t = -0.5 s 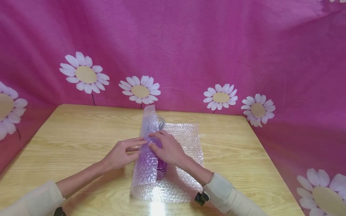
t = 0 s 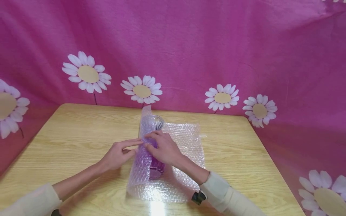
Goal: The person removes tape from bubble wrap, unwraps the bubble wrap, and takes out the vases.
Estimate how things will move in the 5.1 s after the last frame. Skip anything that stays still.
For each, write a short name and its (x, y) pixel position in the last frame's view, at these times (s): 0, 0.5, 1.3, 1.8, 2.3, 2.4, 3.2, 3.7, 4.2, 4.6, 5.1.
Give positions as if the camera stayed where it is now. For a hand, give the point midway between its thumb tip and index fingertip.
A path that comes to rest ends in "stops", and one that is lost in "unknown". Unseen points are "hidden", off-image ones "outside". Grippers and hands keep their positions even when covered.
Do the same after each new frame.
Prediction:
right hand: (148, 139) (146, 140) (139, 141) (142, 138) (145, 137) (145, 137) (161, 139) (171, 149) (176, 155) (178, 158) (179, 165)

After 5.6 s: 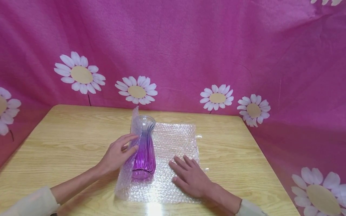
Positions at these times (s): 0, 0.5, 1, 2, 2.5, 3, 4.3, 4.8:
clear bubble wrap sheet: (158, 160) (158, 159) (157, 159) (154, 159) (153, 159) (151, 159) stops
left hand: (142, 140) (143, 140) (141, 138) (129, 139) (122, 138) (117, 137) (115, 139) (118, 138)

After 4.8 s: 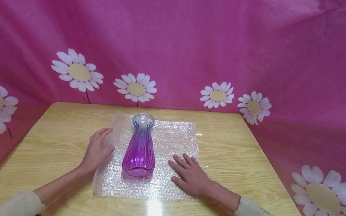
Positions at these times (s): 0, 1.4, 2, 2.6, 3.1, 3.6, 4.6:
left hand: (117, 137) (127, 135) (134, 132) (139, 130) (143, 129) (144, 128) (150, 131)

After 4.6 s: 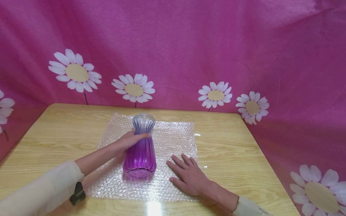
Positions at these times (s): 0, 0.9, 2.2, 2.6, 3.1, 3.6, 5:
purple ribbed glass vase: (141, 148) (141, 148) (140, 152) (139, 156) (137, 157) (130, 155) (112, 131)
left hand: (148, 131) (150, 135) (148, 138) (148, 141) (145, 142) (138, 138) (118, 120)

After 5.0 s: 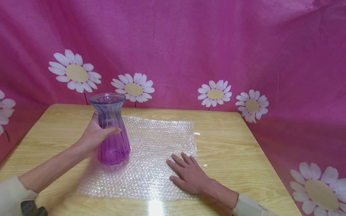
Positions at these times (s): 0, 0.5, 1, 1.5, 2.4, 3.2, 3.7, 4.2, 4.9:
purple ribbed glass vase: (111, 130) (107, 123) (101, 117) (97, 115) (87, 110) (77, 107) (75, 106) stops
left hand: (117, 119) (113, 113) (107, 108) (101, 107) (93, 103) (84, 99) (81, 98) stops

